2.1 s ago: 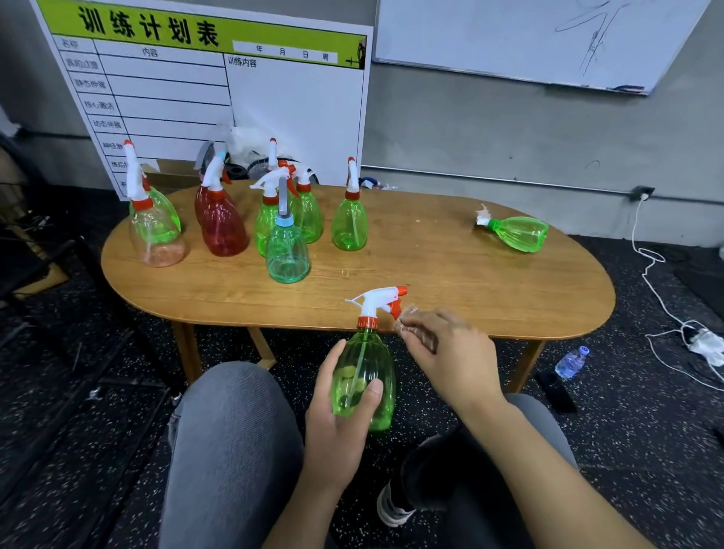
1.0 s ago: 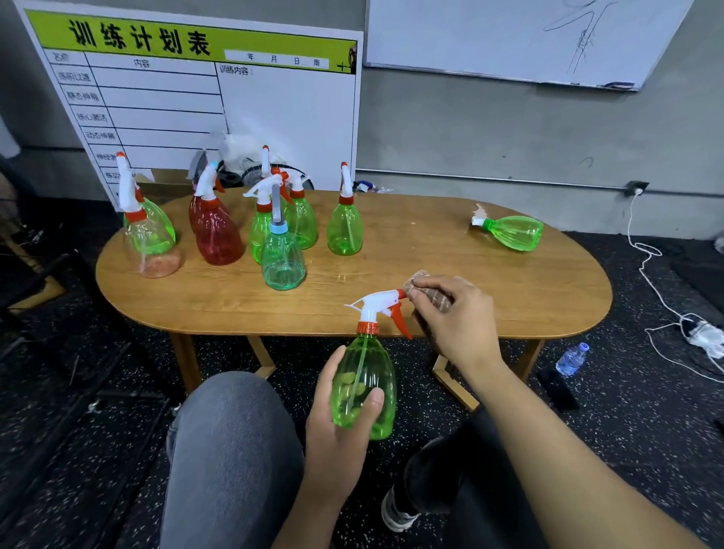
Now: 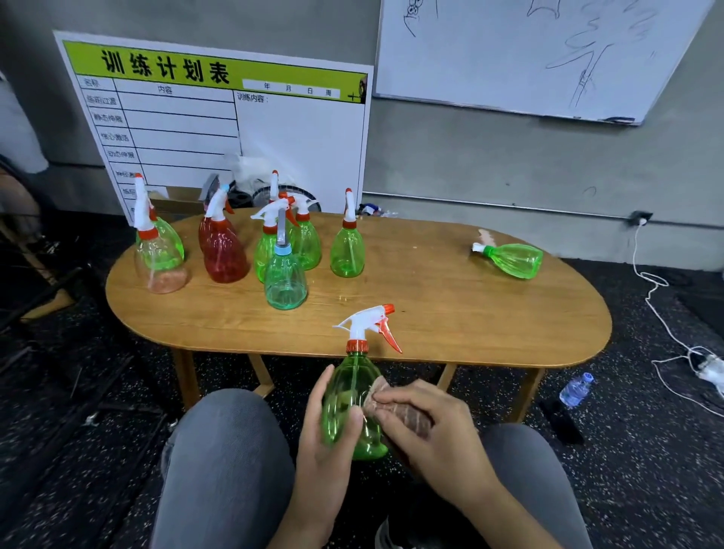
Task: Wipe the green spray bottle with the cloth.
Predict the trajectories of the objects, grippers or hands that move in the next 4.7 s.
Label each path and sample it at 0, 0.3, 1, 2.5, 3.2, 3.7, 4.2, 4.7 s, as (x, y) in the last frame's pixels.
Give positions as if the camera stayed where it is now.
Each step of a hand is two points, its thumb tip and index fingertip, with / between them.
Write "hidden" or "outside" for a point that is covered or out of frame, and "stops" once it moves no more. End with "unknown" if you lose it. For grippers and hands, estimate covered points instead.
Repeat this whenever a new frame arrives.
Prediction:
green spray bottle with red trigger: (355, 394) (376, 362) (481, 6) outside (463, 92) (459, 144) (430, 240) (411, 243)
brown patterned cloth: (403, 415) (430, 386) outside outside (590, 66) (502, 213) (463, 284) (459, 279)
left hand: (376, 411)/(338, 364) (414, 430)/(360, 333) (522, 88)/outside outside (496, 158)/(478, 9) (490, 187)/(458, 127) (447, 272)/(420, 214) (421, 269)/(407, 228)
right hand: (379, 415)/(376, 398) (408, 355)/(405, 343) outside outside (544, 50)/(553, 25) (485, 176)/(485, 166) (454, 256)/(451, 251) (454, 259)/(453, 254)

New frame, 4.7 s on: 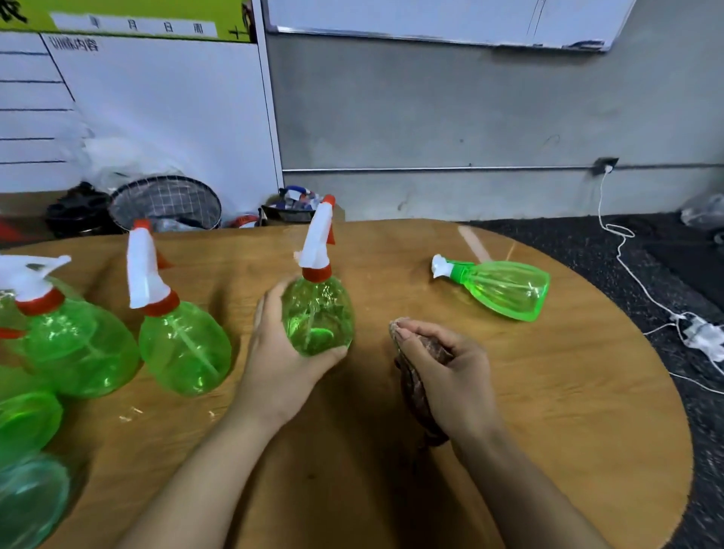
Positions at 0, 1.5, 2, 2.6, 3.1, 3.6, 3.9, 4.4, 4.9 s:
green spray bottle with green trigger: (501, 285) (512, 285) (492, 362) hidden hidden outside outside outside outside
brown patterned cloth: (416, 380) (565, 312) (556, 419) hidden hidden hidden hidden hidden hidden
left hand: (342, 354)/(302, 279) (549, 286)/(496, 253) (531, 366)/(482, 325) unknown
right hand: (402, 335)/(399, 324) (540, 268)/(536, 273) (545, 358)/(529, 348) unknown

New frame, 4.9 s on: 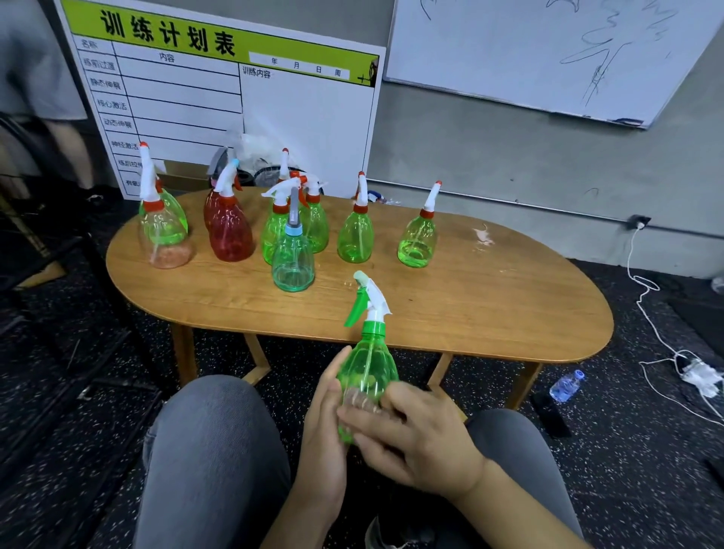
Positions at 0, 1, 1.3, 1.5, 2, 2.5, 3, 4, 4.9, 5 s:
brown patterned cloth: (361, 402) (383, 339) (392, 320) (375, 338) (371, 357) (360, 414) (362, 377) (388, 326) (376, 334) (368, 353)
left hand: (336, 383)/(355, 353) (387, 394)/(355, 349) (363, 389)/(360, 347) (349, 377)/(353, 348) (347, 373)/(356, 348) (340, 379)/(352, 348) (339, 381)/(352, 351) (360, 386)/(360, 346) (348, 382)/(355, 350) (349, 376)/(353, 348)
right hand: (358, 424)/(344, 405) (393, 341)/(379, 322) (398, 325)/(384, 310) (379, 345)/(364, 335) (378, 358)/(362, 347) (357, 435)/(342, 419) (363, 393)/(347, 376) (395, 326)/(378, 313) (379, 337)/(365, 327) (371, 363)/(357, 347)

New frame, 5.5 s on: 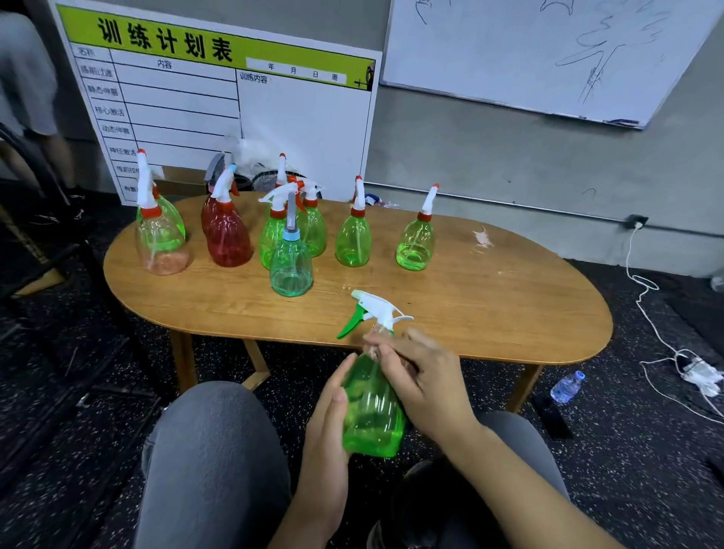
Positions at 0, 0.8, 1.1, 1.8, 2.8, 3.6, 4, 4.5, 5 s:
green spray bottle with green trigger: (372, 397) (361, 392) (373, 386) (368, 388) (368, 400) (361, 391) (374, 385) (369, 380) (365, 397)
brown patterned cloth: (377, 340) (369, 343) (395, 345) (362, 438) (377, 348) (373, 347) (406, 354) (355, 422) (370, 350)
left hand: (349, 380)/(357, 356) (378, 396)/(350, 352) (357, 393)/(354, 353) (337, 390)/(353, 354) (345, 383)/(357, 358) (391, 408)/(356, 354) (354, 387)/(357, 353) (342, 395)/(356, 357) (341, 389)/(356, 358)
right hand: (384, 342)/(368, 330) (380, 343)/(364, 330) (401, 329)/(388, 316) (358, 460)/(341, 444) (381, 351)/(369, 334) (383, 348)/(369, 330) (413, 323)/(398, 309) (353, 442)/(338, 426) (374, 355)/(361, 340)

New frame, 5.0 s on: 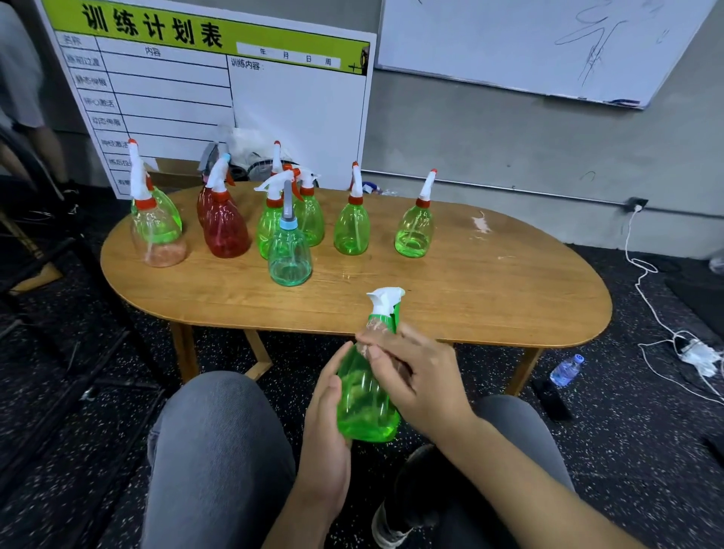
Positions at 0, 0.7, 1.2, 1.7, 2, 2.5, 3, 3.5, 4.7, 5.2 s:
green spray bottle with green trigger: (366, 383) (363, 380) (359, 365) (372, 378) (365, 365) (360, 381) (360, 377) stops
brown patterned cloth: (371, 336) (373, 335) (373, 396) (378, 317) (355, 381) (366, 336) (362, 336) (351, 402) (373, 344) (368, 330)
left hand: (342, 376)/(357, 345) (337, 376)/(351, 343) (371, 376)/(349, 340) (352, 380)/(357, 345) (338, 378)/(353, 346) (343, 369)/(350, 343) (335, 372)/(347, 342) (333, 375)/(350, 344) (344, 371)/(346, 338) (346, 368)/(346, 336)
right hand: (375, 341)/(361, 327) (377, 340)/(364, 324) (375, 414)/(359, 395) (384, 322)/(372, 307) (355, 401)/(341, 386) (372, 339)/(358, 324) (371, 334)/(355, 322) (351, 422)/(336, 405) (373, 354)/(358, 337) (372, 328)/(358, 314)

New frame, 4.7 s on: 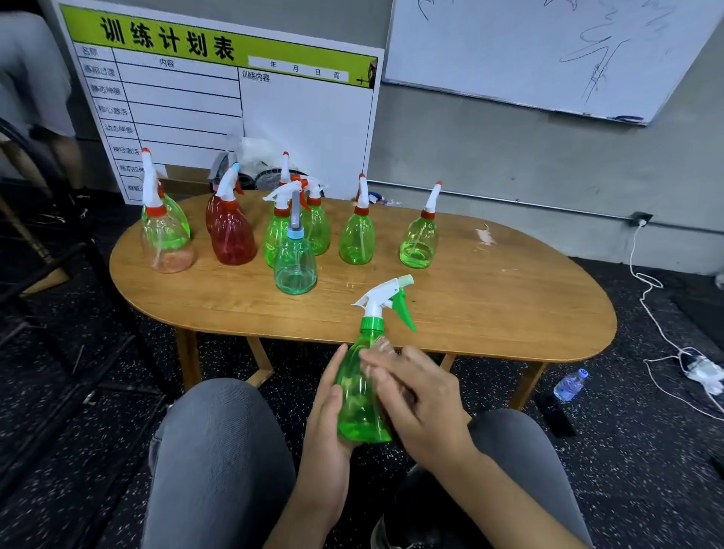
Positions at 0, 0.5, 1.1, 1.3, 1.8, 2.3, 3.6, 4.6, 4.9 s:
green spray bottle with green trigger: (361, 385) (363, 382) (368, 391) (365, 386) (365, 374) (373, 388) (380, 388) (379, 385) (379, 394)
brown patterned cloth: (378, 355) (373, 341) (371, 352) (368, 363) (386, 382) (381, 339) (388, 334) (407, 340) (388, 343)
left hand: (349, 381)/(350, 348) (350, 379)/(351, 346) (355, 388)/(359, 351) (354, 384)/(359, 352) (380, 393)/(353, 348) (357, 380)/(359, 348) (357, 377)/(362, 350) (372, 391)/(363, 351) (363, 387)/(368, 355)
right hand: (378, 365)/(363, 348) (377, 339)/(363, 325) (372, 358)/(358, 342) (365, 370)/(351, 354) (388, 396)/(374, 377) (388, 346)/(374, 333) (397, 330)/(385, 314) (414, 341)/(401, 323) (394, 347)/(379, 335)

